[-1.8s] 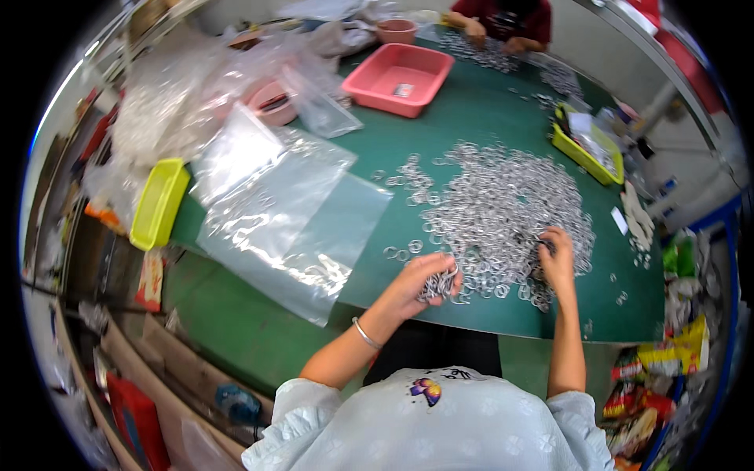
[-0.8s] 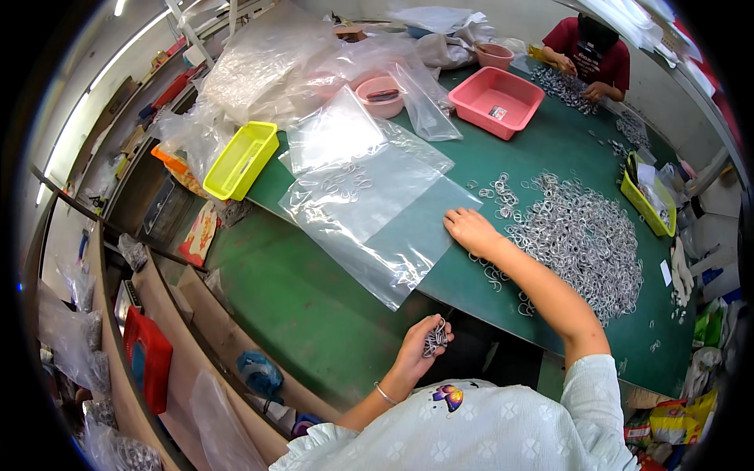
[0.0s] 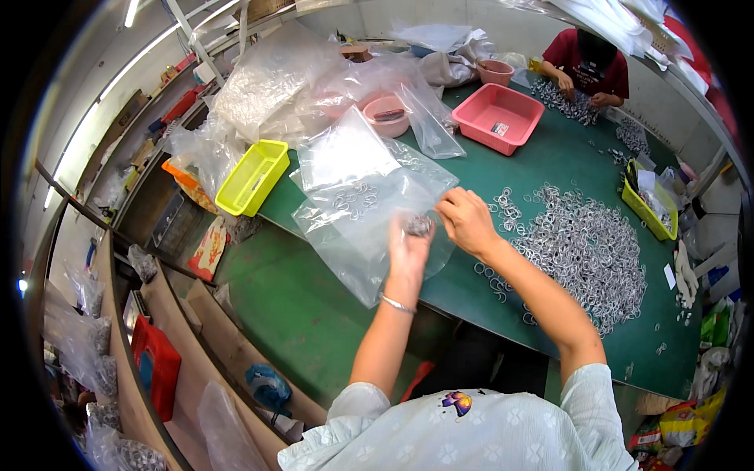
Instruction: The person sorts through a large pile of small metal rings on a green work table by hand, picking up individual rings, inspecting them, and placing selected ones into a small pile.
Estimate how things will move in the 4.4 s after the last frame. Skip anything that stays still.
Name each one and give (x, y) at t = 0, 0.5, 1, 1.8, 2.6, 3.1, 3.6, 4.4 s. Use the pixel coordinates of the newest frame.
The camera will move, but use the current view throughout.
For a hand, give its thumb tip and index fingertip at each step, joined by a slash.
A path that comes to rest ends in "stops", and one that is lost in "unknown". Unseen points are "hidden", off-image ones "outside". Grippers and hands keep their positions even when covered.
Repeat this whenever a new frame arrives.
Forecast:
clear plastic bag: (375, 226) (390, 231) (385, 242) (374, 228) (397, 240) stops
left hand: (398, 209)/(407, 205) (353, 225)/(348, 223) (369, 235)/(370, 232) (365, 225)/(369, 225) (498, 286)/(499, 267) (527, 290)/(543, 274) (512, 291)/(519, 287) (548, 331)/(557, 307)
right hand: (442, 212)/(443, 211) (458, 242)/(458, 239) (513, 291)/(515, 275) (593, 272)/(596, 263) (549, 316)/(573, 293) (528, 318)/(535, 300) (570, 319)/(578, 313) (586, 312)/(583, 312)

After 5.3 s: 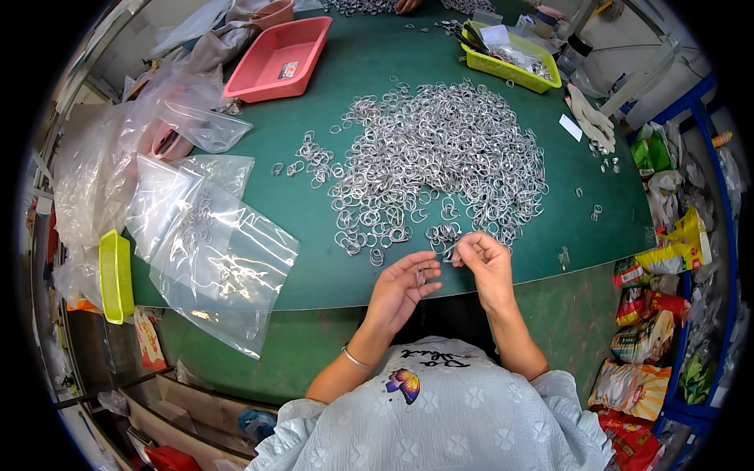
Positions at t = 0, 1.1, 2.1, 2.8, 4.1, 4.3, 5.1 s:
small bunch of metal rings: (421, 278) (408, 310) (395, 277) (388, 272) (393, 271) (388, 268) (393, 274)
left hand: (421, 263)/(431, 254) (420, 290)/(430, 275) (409, 262)/(413, 256) (400, 255)/(403, 250) (409, 255)/(411, 246) (405, 249)/(407, 245) (388, 253)/(403, 251)
right hand: (459, 246)/(455, 245) (408, 235)/(407, 218) (426, 246)/(424, 244) (416, 253)/(412, 250) (421, 234)/(417, 234) (425, 233)/(421, 231) (427, 233)/(424, 233)

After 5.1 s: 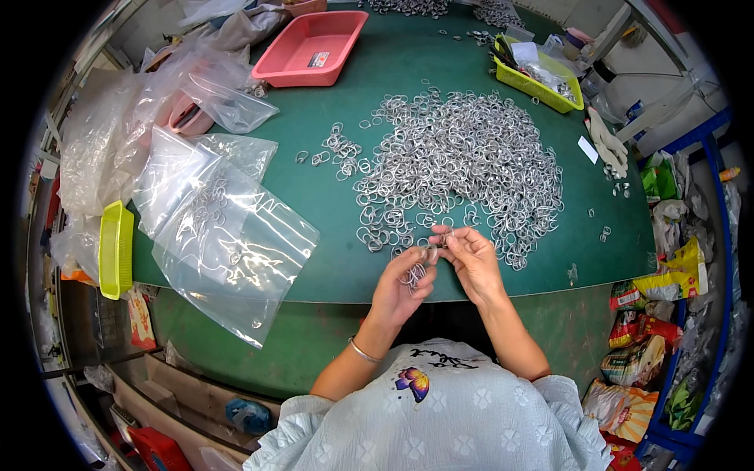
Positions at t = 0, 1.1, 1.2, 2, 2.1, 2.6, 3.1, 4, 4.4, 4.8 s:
small bunch of metal rings: (413, 274) (397, 300) (398, 306) (396, 296) (397, 300) (393, 310) (398, 308) (391, 283) (393, 278) (359, 258)
left hand: (411, 253)/(426, 253) (390, 274)/(406, 272) (392, 279)/(407, 277) (388, 271)/(407, 268) (390, 274)/(406, 271) (400, 285)/(407, 277) (392, 275)/(402, 291) (406, 261)/(403, 245) (412, 264)/(413, 259) (375, 244)/(365, 231)
right hand: (450, 237)/(447, 237) (419, 263)/(423, 254) (411, 254)/(415, 244) (412, 237)/(412, 222) (393, 238)/(389, 215) (432, 226)/(438, 212) (428, 231)/(424, 221) (428, 231)/(426, 224) (418, 255)/(412, 247) (416, 227)/(416, 216)

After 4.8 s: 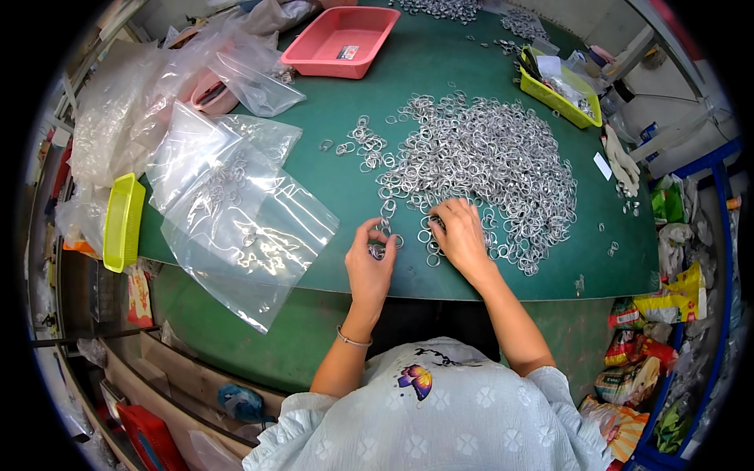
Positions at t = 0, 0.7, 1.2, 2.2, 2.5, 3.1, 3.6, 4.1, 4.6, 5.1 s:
small bunch of metal rings: (377, 250) (436, 302) (439, 298) (414, 265) (435, 271) (442, 270) (442, 280) (441, 286) stops
left hand: (394, 237)/(385, 223) (446, 278)/(456, 276) (443, 269)/(461, 273) (432, 251)/(438, 244) (455, 263)/(458, 254) (462, 263)/(461, 256) (455, 260)/(460, 259) (449, 264)/(457, 262) (443, 264)/(457, 264) (439, 263)/(452, 269)
right hand: (434, 225)/(436, 213) (479, 248)/(487, 233) (482, 264)/(479, 253) (502, 232)/(501, 233) (497, 233)/(487, 240) (491, 244)/(483, 253) (489, 243)/(482, 253) (482, 252)/(470, 258) (476, 254)/(470, 251) (470, 262)/(465, 257)

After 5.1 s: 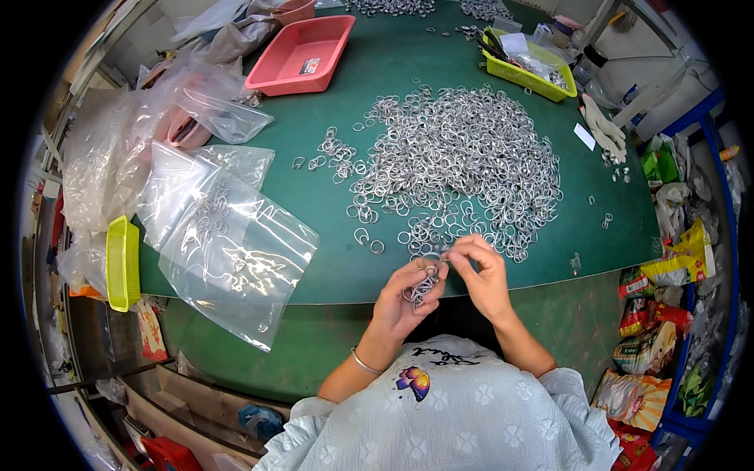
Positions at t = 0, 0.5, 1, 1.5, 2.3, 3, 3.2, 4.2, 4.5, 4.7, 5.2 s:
small bunch of metal rings: (419, 287) (420, 291) (420, 300) (431, 293) (420, 287) (428, 280) (431, 289) (449, 310) (433, 313) (427, 311) (455, 299)
left hand: (417, 264)/(432, 268) (413, 261)/(436, 260) (421, 278)/(431, 268) (427, 269)/(440, 270) (416, 269)/(428, 261) (416, 258)/(433, 253) (415, 259)/(440, 268) (451, 283)/(457, 295) (437, 288)/(440, 294) (426, 284)/(433, 292) (458, 278)/(466, 264)
right hand: (451, 258)/(446, 253) (445, 281)/(444, 270) (459, 247)/(462, 244) (461, 234)/(463, 224) (454, 216)/(455, 210) (484, 244)/(490, 228) (488, 246)/(520, 220) (451, 225)/(479, 197) (413, 247)/(417, 217) (441, 236)/(439, 217) (513, 230)/(511, 230)

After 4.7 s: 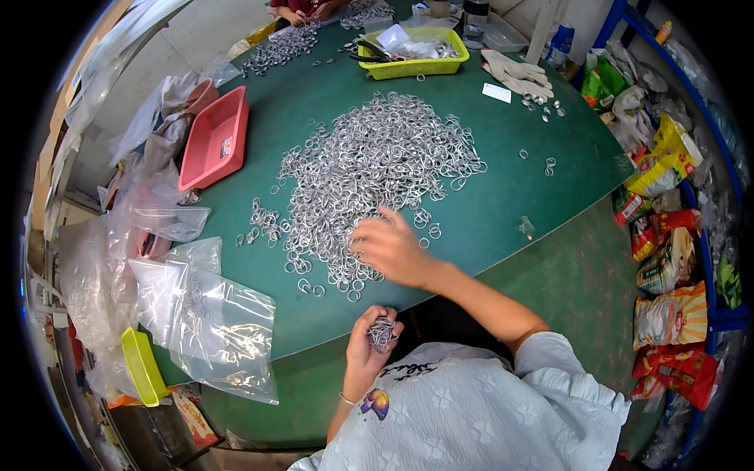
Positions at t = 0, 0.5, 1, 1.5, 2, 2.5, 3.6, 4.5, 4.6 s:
small bunch of metal rings: (381, 333) (404, 314) (401, 309) (402, 311) (408, 308) (414, 306) (412, 310) (415, 318) (415, 319)
left hand: (371, 309)/(380, 314) (396, 294)/(406, 276) (389, 291)/(401, 287) (392, 291)/(404, 287) (398, 290)/(410, 275) (406, 293)/(412, 286) (403, 293)/(412, 287) (417, 306)/(420, 299) (417, 307)/(419, 300)
right hand: (369, 261)/(358, 246) (437, 226)/(437, 226) (425, 220)/(428, 210) (459, 205)/(453, 198) (448, 239)/(446, 232) (456, 227)/(455, 208) (455, 175)/(464, 149) (455, 173)/(457, 152) (452, 176)/(454, 156)

